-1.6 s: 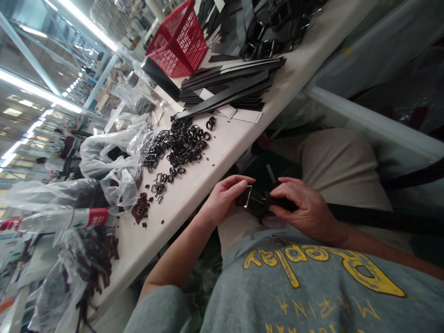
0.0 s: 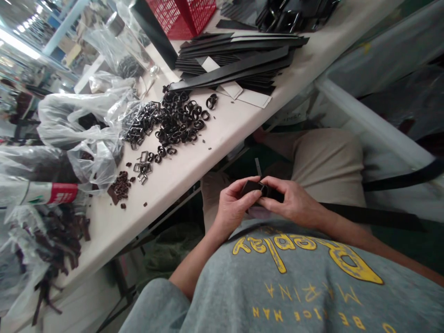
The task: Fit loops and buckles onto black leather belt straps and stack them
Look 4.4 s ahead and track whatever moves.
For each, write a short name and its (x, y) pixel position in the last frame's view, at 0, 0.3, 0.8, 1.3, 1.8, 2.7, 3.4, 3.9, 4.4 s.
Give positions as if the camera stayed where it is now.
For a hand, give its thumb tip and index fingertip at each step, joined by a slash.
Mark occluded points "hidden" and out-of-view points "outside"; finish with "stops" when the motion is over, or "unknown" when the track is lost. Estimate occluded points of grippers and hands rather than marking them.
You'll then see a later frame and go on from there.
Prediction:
black leather belt strap with buckle: (326, 210) (294, 197) (287, 200) (284, 202) (283, 202) (265, 198) stops
left hand: (262, 193)/(258, 179) (250, 186)/(245, 175) (256, 194)/(253, 188) (256, 194)/(254, 190) (254, 195)/(251, 191) (248, 190)/(252, 183) (245, 186)/(251, 181) (249, 189)/(255, 178) (245, 193)/(270, 185)
right hand: (256, 199)/(254, 195) (269, 200)/(266, 196) (260, 199)/(258, 203) (253, 203)/(261, 211) (251, 201)/(259, 208) (261, 202)/(263, 208) (262, 203)/(264, 208) (254, 199)/(259, 204) (259, 193)/(263, 196)

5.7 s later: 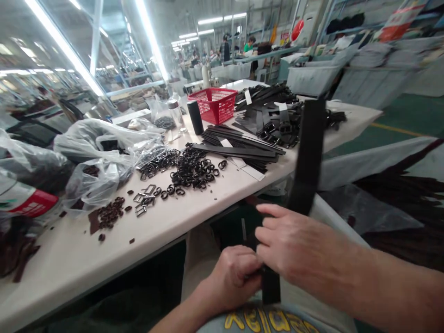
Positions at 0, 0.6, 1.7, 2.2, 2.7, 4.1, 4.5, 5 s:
black leather belt strap with buckle: (302, 192) (228, 198) hidden hidden (291, 212) (277, 211) (273, 212) (270, 212)
small black keeper loop: hidden hidden hidden (184, 177) (208, 193) (275, 244) (278, 244) (279, 241)
left hand: (268, 274)/(266, 283) (241, 235)/(240, 236) (200, 204)/(201, 202) (190, 182)/(194, 182) (208, 193)/(208, 188) (283, 253)/(281, 247) (275, 253)/(280, 239) (279, 242)/(267, 238)
right hand: (264, 240)/(271, 262) (236, 240)/(227, 229) unknown

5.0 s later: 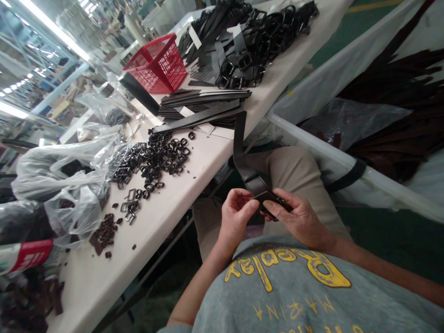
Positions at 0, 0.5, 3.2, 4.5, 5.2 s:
black leather belt strap with buckle: (245, 170) (238, 177) (182, 50) (170, 39) (170, 39)
left hand: (257, 197)/(250, 195) (233, 185)/(251, 186) unknown
right hand: (261, 202)/(262, 206) (264, 209)/(268, 222) (227, 73)/(225, 65) (203, 78)/(208, 73) (246, 18)/(252, 18)

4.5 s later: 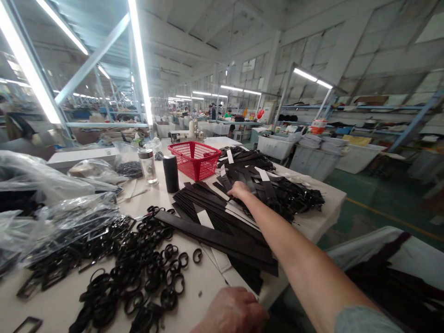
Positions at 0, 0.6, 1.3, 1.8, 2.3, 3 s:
right hand: (230, 190)/(235, 189) (279, 180)/(282, 181) (265, 190)/(272, 187) (269, 175)/(273, 175) (241, 201)/(249, 189) (245, 198)/(248, 191)

